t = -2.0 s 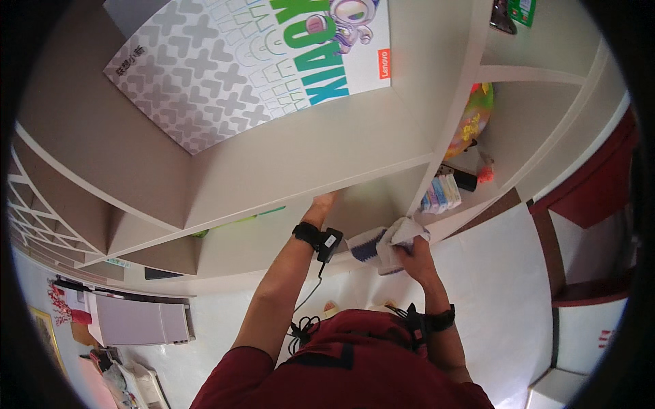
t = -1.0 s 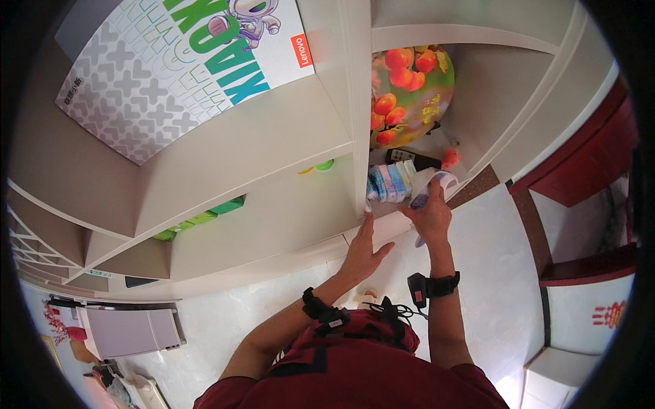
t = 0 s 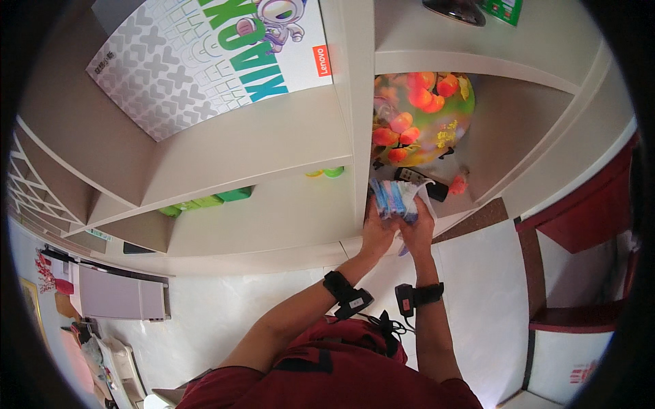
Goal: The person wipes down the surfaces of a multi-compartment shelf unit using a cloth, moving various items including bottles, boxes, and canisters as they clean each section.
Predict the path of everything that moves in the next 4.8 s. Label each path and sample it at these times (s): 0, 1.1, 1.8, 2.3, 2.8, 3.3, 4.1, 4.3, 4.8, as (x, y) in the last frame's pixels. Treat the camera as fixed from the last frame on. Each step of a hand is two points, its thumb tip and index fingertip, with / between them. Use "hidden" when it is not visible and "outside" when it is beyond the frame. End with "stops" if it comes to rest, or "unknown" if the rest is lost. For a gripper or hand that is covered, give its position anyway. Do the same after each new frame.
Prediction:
white and blue cleaning cloth: (424, 202) (325, 214) (321, 206) (319, 227) (309, 235) (297, 227) (304, 228) (315, 227) (304, 224)
bundle of pocket tissue packs: (394, 199) (262, 222) (262, 205) (266, 201) (269, 200) (259, 200) (254, 205) (255, 200) (248, 198)
left hand: (397, 221)/(374, 195) (297, 238)/(278, 219) (285, 219)/(268, 191) (284, 221)/(269, 198) (278, 202)/(268, 187) (264, 197)/(262, 187) (277, 213)/(272, 201) (282, 213)/(277, 200) (279, 211)/(276, 197)
right hand: (394, 217)/(412, 195) (304, 236)/(320, 212) (303, 223)/(321, 195) (308, 215)/(318, 200) (304, 203)/(310, 195) (283, 193)/(284, 190) (281, 193)/(288, 180) (287, 194)/(294, 183) (279, 186)/(285, 178)

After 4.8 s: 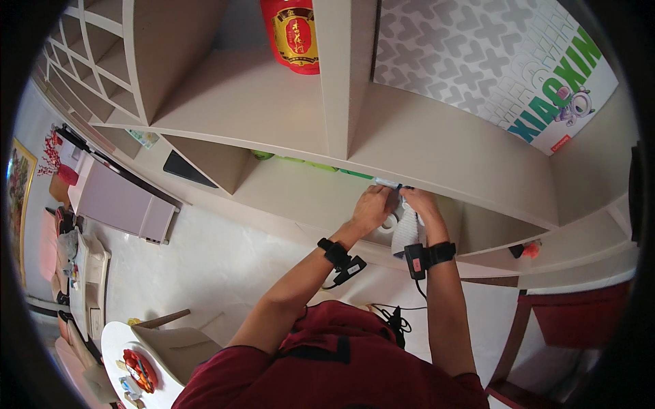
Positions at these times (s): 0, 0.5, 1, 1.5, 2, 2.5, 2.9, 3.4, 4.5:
white and blue cleaning cloth: (406, 228) (414, 219) (425, 243) (430, 267) (508, 285) (490, 279) (476, 307) (442, 296) (502, 274)
white tape roll: (388, 222) (388, 222) (395, 224) (423, 209) (419, 201) (415, 194) (411, 188) stops
black remote control: (517, 251) (517, 251) (517, 251) (517, 251) (517, 251) (507, 245) (501, 261) (438, 253) (437, 209)
left hand: (389, 205)/(392, 190) (396, 197)/(398, 191) (391, 233)/(395, 214) (408, 222)/(416, 203) (397, 196)/(405, 185) (405, 237)/(415, 222) (426, 260)/(433, 245) (426, 246)/(426, 238) (411, 219)/(416, 198)
right hand: (401, 182)/(406, 175) (409, 169)/(413, 157) (424, 208)/(432, 194) (439, 253)/(446, 252) (522, 268)/(535, 260) (500, 257)/(511, 246) (492, 283)/(506, 275) (442, 278)/(458, 263) (527, 249)/(533, 251)

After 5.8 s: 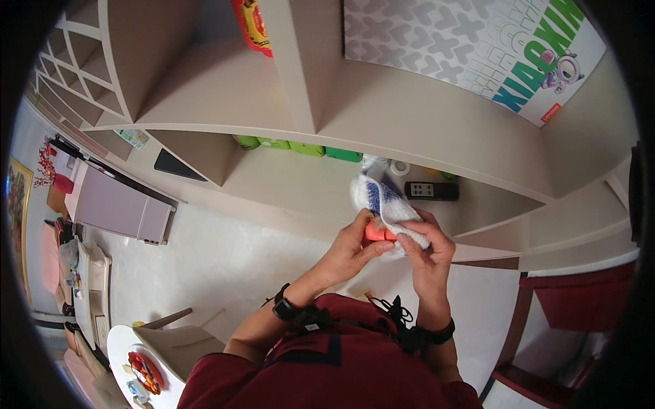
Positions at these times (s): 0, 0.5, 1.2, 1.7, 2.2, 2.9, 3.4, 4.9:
white and blue cleaning cloth: (386, 207) (392, 201) (385, 193) (374, 205) (377, 185) (393, 218) (397, 222) (424, 252)
small orange animal figurine: (379, 231) (378, 228) (381, 234) (386, 233) (374, 215) (377, 209) (373, 206) (436, 216)
left hand: (390, 245)/(380, 224) (383, 245)/(371, 226) (395, 253)/(374, 219) (392, 250)/(397, 231) (381, 227)/(386, 205) (381, 230)/(381, 193) (377, 231)/(378, 200) (435, 243)/(419, 207)
right hand: (400, 238)/(402, 224) (420, 215)/(418, 207) (406, 211)/(411, 202) (399, 216)/(401, 205) (391, 228)/(397, 208) (394, 219)/(396, 205) (399, 219)/(400, 214) (433, 242)/(445, 235)

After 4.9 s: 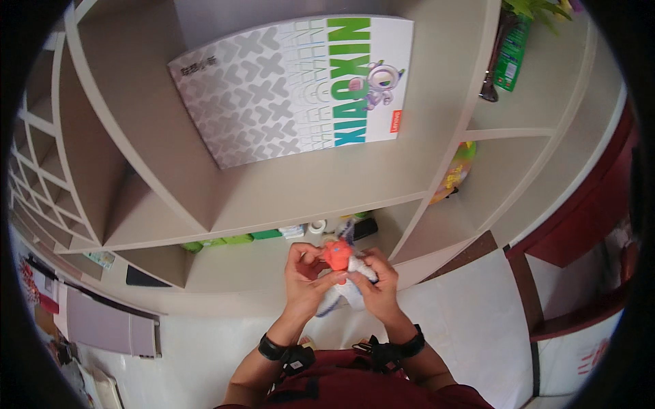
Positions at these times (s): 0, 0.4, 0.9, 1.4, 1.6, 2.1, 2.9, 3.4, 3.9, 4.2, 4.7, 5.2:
white and blue cleaning cloth: (346, 284) (373, 263) (368, 274) (372, 281) (374, 281) (380, 277) (383, 279) (379, 284) (383, 285) (380, 287) (394, 280) (372, 281)
small orange animal figurine: (338, 253) (346, 247) (367, 212) (410, 145) (404, 147) stops
left hand: (346, 274)/(319, 252) (353, 268)/(327, 245) (373, 238)/(345, 201) (410, 167)/(394, 141) (413, 169)/(395, 142) (412, 167)/(400, 138) (404, 167)/(389, 141) (406, 154)/(392, 140) (403, 170)/(381, 137) (394, 185)/(376, 158) (384, 269)/(382, 251) (378, 315)/(387, 291)
right hand: (350, 273)/(359, 264) (379, 251)/(377, 243) (376, 252)/(375, 250) (386, 272)/(385, 272) (386, 273)/(387, 274) (389, 270)/(390, 270) (391, 269)/(393, 270) (389, 271)/(389, 272) (394, 272)/(394, 273) (392, 273)/(390, 271) (412, 265)/(404, 261) (385, 268)/(383, 271)

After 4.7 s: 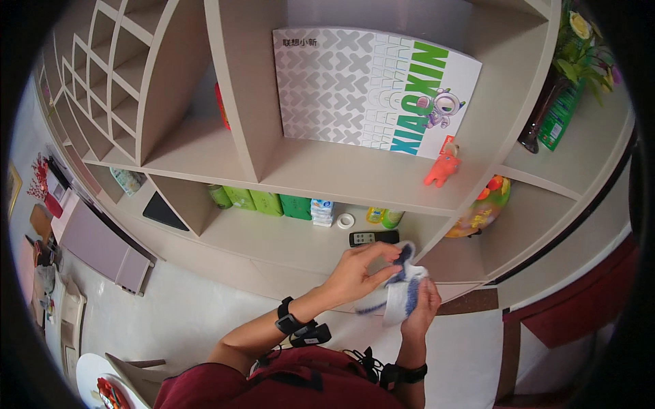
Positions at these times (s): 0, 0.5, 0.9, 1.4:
white and blue cleaning cloth: (399, 286) (379, 284) (391, 293) (370, 307)
left hand: (395, 271)/(398, 255) (374, 315)/(388, 299) (379, 329)/(390, 310) (374, 344)/(384, 331)
right hand: (420, 279)/(413, 274) (394, 275)/(391, 278) (406, 287)/(400, 289) (380, 298)/(378, 299)

